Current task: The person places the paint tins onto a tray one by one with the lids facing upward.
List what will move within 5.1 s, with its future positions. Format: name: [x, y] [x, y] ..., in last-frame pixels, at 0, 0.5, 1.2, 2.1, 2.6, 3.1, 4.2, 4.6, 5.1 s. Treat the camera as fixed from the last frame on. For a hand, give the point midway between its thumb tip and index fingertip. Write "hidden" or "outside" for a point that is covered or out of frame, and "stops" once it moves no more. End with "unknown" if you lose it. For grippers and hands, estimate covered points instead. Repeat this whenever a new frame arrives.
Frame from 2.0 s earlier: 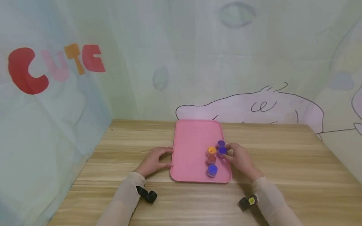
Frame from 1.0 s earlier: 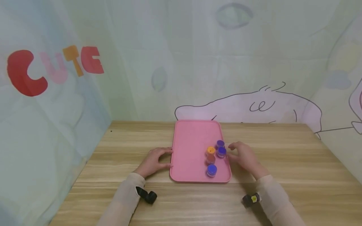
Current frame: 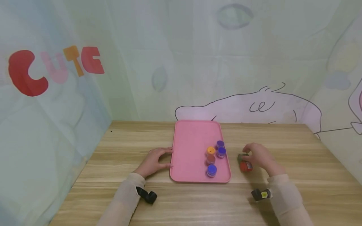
green paint tin: [243, 158] [244, 157] [244, 156] [239, 152] [236, 152] [230, 155] [223, 160] stops
right hand: [235, 155] [234, 156] [235, 155] [231, 152] [228, 153] [221, 156] [216, 160] [216, 161] [222, 156]

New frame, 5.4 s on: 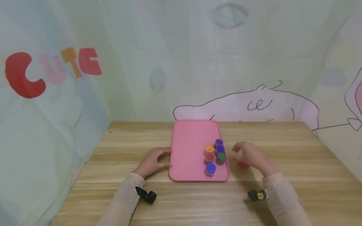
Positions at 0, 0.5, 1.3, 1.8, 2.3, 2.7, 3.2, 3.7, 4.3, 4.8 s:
red paint tin: [243, 165] [243, 165] [243, 162] [243, 161] [240, 159] [237, 158] [233, 160] [228, 160] [224, 165] [223, 166]
right hand: [224, 154] [231, 158] [234, 164] [234, 163] [232, 161] [229, 161] [224, 161] [220, 161] [217, 166] [216, 168]

